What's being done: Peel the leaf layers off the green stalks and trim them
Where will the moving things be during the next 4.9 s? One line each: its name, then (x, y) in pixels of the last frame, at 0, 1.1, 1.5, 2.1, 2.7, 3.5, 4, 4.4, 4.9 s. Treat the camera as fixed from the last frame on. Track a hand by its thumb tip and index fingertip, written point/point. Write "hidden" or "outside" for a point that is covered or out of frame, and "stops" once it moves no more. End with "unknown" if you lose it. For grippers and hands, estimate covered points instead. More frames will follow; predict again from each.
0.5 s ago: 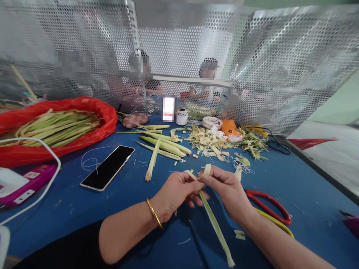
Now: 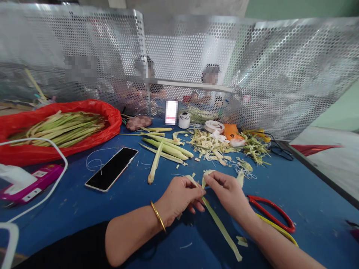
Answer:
pale green stalk with peeling leaves: (205, 200) (197, 182) (195, 173) (200, 174) (203, 181) (203, 188) (203, 185) (203, 190) (201, 189)
left hand: (210, 190)/(204, 195) (199, 173)/(197, 173) (194, 164)/(200, 166) (205, 187)/(203, 167) (200, 171)/(198, 176) (211, 185)/(207, 189) (205, 177)/(203, 186) (212, 193)/(214, 198) (208, 181)/(205, 191)
right hand: (205, 175)/(209, 190) (200, 185)/(207, 200) (202, 177)/(200, 181) (202, 176)/(202, 178) (205, 181)/(207, 181) (197, 198)/(202, 193) (200, 194)/(198, 187) (202, 176)/(208, 193) (205, 191)/(199, 195)

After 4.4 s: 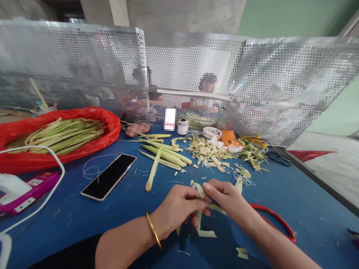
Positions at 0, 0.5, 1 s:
pale green stalk with peeling leaves: (202, 199) (199, 197) (190, 186)
left hand: (210, 201)/(213, 207) (206, 189)/(204, 199) (196, 181)/(198, 186)
right hand: (201, 184)/(207, 201) (203, 199)/(198, 204) (196, 216)/(187, 209)

